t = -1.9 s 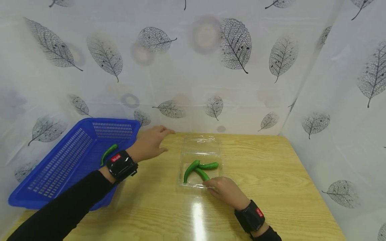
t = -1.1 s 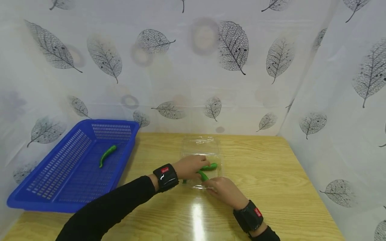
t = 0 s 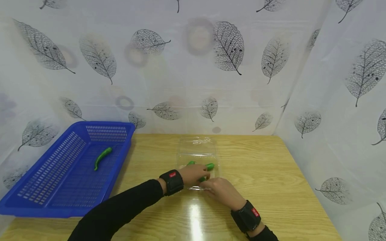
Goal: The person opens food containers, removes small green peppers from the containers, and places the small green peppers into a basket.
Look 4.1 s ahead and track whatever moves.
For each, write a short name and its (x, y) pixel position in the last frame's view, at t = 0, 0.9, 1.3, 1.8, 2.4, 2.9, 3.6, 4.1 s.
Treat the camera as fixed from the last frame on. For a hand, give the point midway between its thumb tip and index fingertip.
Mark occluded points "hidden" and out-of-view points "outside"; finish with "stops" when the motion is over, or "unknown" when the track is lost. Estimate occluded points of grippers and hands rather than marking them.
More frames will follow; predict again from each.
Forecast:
left hand: (207, 185) (201, 183) (199, 182) (199, 182) (199, 180) (201, 179) stops
right hand: (200, 190) (212, 190) stops

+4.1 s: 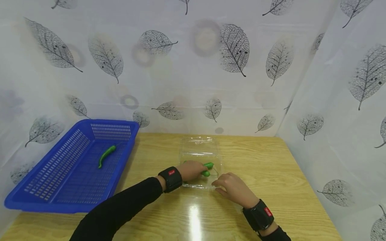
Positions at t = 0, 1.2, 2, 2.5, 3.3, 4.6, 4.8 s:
small green pepper: (203, 172) (200, 161) (161, 145) (121, 128) (91, 138) (91, 151) (91, 152)
left hand: (205, 176) (204, 164) (169, 147) (129, 128) (94, 137) (89, 157) (90, 158)

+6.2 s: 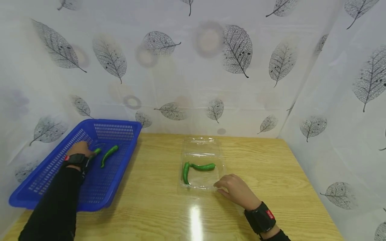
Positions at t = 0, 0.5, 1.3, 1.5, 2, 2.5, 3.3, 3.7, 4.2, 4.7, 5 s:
small green pepper: (203, 167) (203, 167) (203, 167) (203, 167) (203, 167) (209, 168) (209, 169) (210, 174) (210, 176) stops
left hand: (91, 154) (106, 134) (188, 147) (199, 155) (208, 165) (207, 169) (208, 172) (211, 176) (212, 178) stops

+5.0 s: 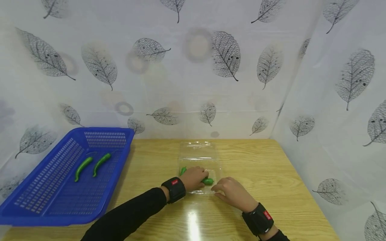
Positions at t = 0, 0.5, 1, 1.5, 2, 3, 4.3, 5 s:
small green pepper: (204, 181) (205, 177) (205, 175) (205, 172) (204, 171) (183, 162) (125, 145) (99, 143)
left hand: (205, 184) (205, 180) (206, 179) (206, 175) (206, 173) (186, 164) (129, 146) (104, 143)

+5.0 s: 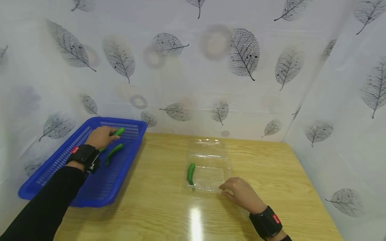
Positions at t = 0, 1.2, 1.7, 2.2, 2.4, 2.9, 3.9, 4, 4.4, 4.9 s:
small green pepper: (116, 134) (115, 151) (121, 156) (120, 163) (119, 165) stops
left hand: (119, 134) (117, 153) (123, 157) (122, 163) (123, 163) (123, 158) (171, 148) (179, 151) (198, 166) (200, 179)

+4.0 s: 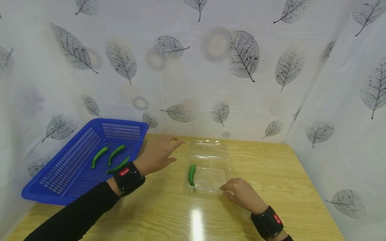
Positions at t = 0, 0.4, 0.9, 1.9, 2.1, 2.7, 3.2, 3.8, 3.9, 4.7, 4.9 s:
small green pepper: (192, 175) (192, 175) (192, 175) (197, 180) (197, 181) (197, 181) (202, 179) (204, 177) (204, 176) (182, 155) (163, 144)
left hand: (180, 152) (199, 166) (201, 180) (199, 181) (199, 181) (199, 183) (204, 182) (203, 179) (204, 179) (183, 160) (168, 147)

